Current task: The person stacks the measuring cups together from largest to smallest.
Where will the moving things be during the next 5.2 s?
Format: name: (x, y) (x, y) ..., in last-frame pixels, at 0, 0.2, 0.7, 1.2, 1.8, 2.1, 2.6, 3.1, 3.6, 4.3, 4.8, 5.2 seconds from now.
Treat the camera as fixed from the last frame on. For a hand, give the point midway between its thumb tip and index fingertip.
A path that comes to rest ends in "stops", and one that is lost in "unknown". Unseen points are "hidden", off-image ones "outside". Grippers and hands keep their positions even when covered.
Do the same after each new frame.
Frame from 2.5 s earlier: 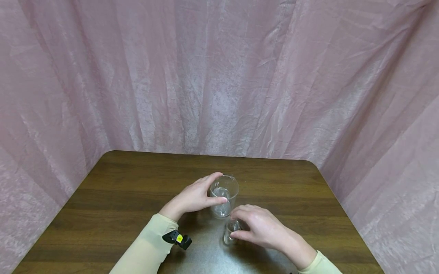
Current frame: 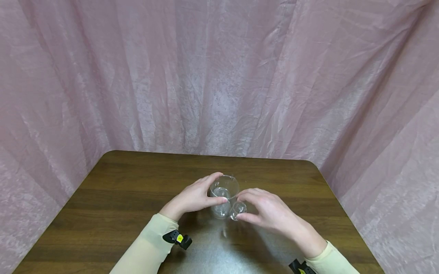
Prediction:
small clear glass measuring cup: (237, 212) (238, 209) (240, 202) (240, 197) (239, 188) (238, 186) (235, 181) (231, 180) (228, 181) (226, 184) (225, 185) (224, 187)
right hand: (235, 210) (236, 208) (238, 200) (238, 195) (237, 186) (236, 183) (233, 178) (229, 176) (226, 177) (224, 179) stops

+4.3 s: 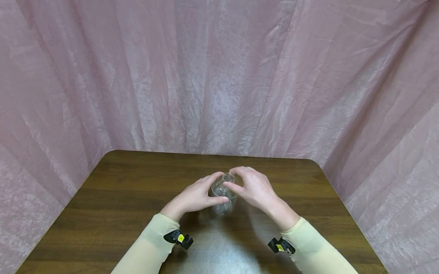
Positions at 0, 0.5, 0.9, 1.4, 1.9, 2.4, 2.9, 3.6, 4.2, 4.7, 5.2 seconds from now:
small clear glass measuring cup: (227, 183) (226, 185) (225, 187) (225, 188) (225, 188) (224, 190) (224, 191) stops
right hand: (225, 179) (224, 181) (224, 182) (223, 183) (223, 184) (223, 186) (222, 187) (222, 189) stops

